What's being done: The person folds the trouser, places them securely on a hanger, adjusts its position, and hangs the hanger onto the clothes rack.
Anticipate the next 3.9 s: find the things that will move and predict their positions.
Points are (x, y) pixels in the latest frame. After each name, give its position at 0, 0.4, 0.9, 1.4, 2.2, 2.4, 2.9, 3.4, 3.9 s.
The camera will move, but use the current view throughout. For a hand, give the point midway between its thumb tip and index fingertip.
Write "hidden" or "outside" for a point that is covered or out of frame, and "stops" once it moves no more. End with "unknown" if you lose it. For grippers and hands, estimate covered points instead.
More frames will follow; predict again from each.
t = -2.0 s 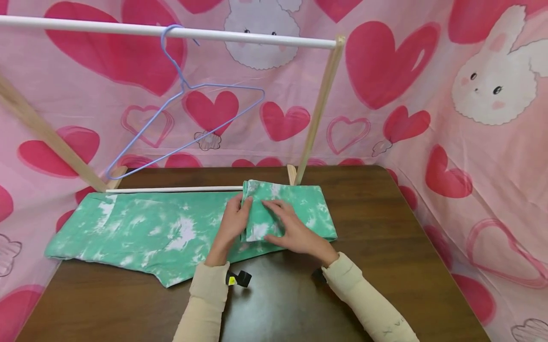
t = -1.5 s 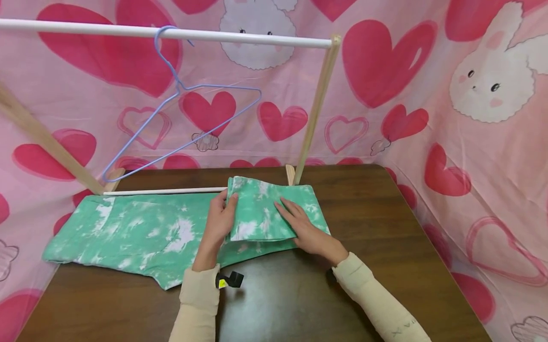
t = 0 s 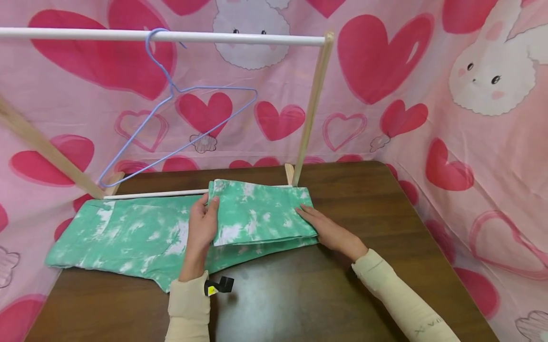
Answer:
green and white tie-dye trousers: (182, 232) (210, 228) (200, 228) (194, 230) (183, 229) (179, 230) (176, 231) (174, 232) (171, 236)
left hand: (218, 193) (207, 194) (194, 195) (185, 196) (167, 196) (160, 197) (148, 199) (147, 198) (149, 206)
right hand: (305, 224) (303, 224) (296, 224) (290, 227) (281, 229) (280, 228) (277, 228) (276, 232) (273, 236)

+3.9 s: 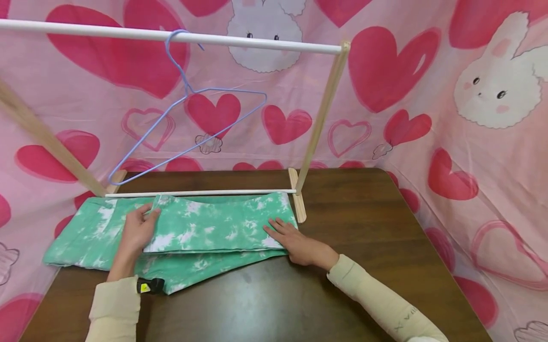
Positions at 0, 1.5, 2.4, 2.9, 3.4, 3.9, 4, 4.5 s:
green and white tie-dye trousers: (176, 237) (176, 237) (175, 238) (176, 238) (176, 238) (192, 239) (199, 239) (228, 239)
left hand: (153, 206) (150, 232) (150, 233) (150, 233) (151, 236) (167, 238) (174, 237) (202, 240)
right hand: (278, 240) (271, 243) (284, 218) (289, 226) (287, 217) (301, 217) (306, 219) (332, 223)

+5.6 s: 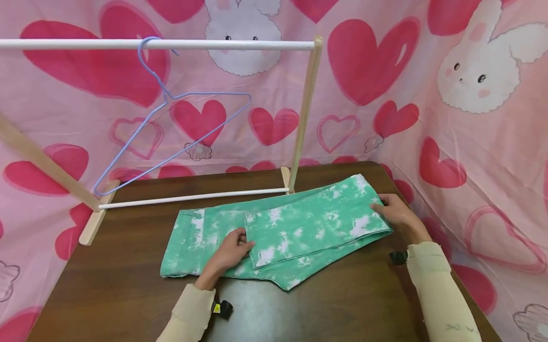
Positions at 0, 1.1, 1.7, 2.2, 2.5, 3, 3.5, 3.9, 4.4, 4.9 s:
green and white tie-dye trousers: (277, 235) (291, 236) (289, 236) (287, 236) (287, 236) (283, 234) (279, 233) (276, 232) (270, 233) (267, 233)
left hand: (250, 244) (269, 243) (269, 235) (271, 233) (272, 232) (257, 223) (239, 219) (222, 218) (194, 218) (182, 222)
right hand: (371, 203) (377, 211) (373, 228) (365, 218) (364, 218) (355, 218) (347, 220) (341, 222) (337, 225) unknown

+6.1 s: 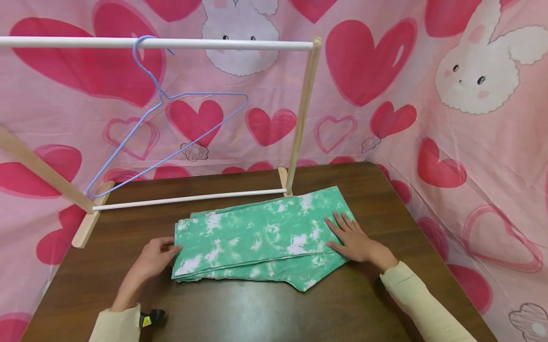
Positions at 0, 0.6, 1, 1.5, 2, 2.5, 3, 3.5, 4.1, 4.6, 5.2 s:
light blue wire hanger: (167, 130) (167, 130) (167, 130) (167, 130) (167, 130) (167, 130) (178, 131) (186, 133) (192, 129) (212, 130) (254, 206)
left hand: (176, 246) (180, 243) (179, 239) (186, 236) (185, 207) (116, 137) (136, 135) (156, 142) (165, 142) (190, 158) (241, 220)

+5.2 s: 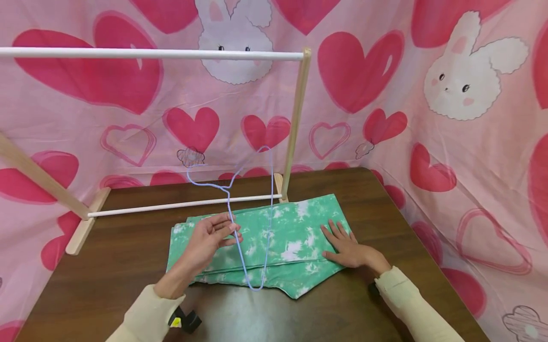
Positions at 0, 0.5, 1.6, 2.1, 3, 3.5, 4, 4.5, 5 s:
green and white tie-dye trousers: (260, 246) (260, 246) (260, 246) (263, 244) (257, 242) (247, 243) stops
light blue wire hanger: (248, 211) (266, 238) (274, 244) stops
left hand: (235, 224) (254, 250) (263, 265) stops
right hand: (323, 241) (322, 242) (325, 243) (348, 221) (320, 214) (282, 216) (268, 231) (276, 247) (272, 251)

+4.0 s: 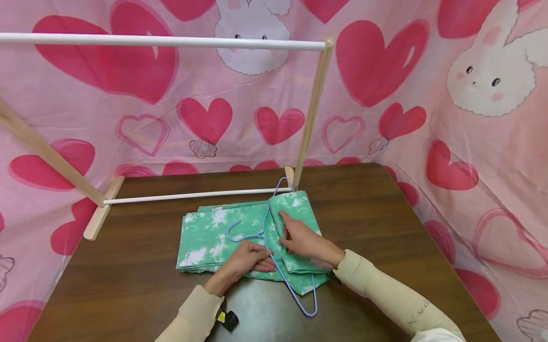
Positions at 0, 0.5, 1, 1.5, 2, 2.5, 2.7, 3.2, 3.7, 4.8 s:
light blue wire hanger: (281, 238) (280, 239) (281, 239) (284, 238) (291, 236) (290, 237) (294, 237) (312, 238) (319, 239) (321, 238)
left hand: (273, 258) (272, 257) (272, 256) (279, 250) (293, 249) (292, 256) (294, 253) (280, 238) (279, 235) (288, 225)
right hand: (279, 226) (286, 242) (282, 245) (281, 236) (282, 225) (282, 233) (291, 231) (314, 229) (320, 222) (323, 222)

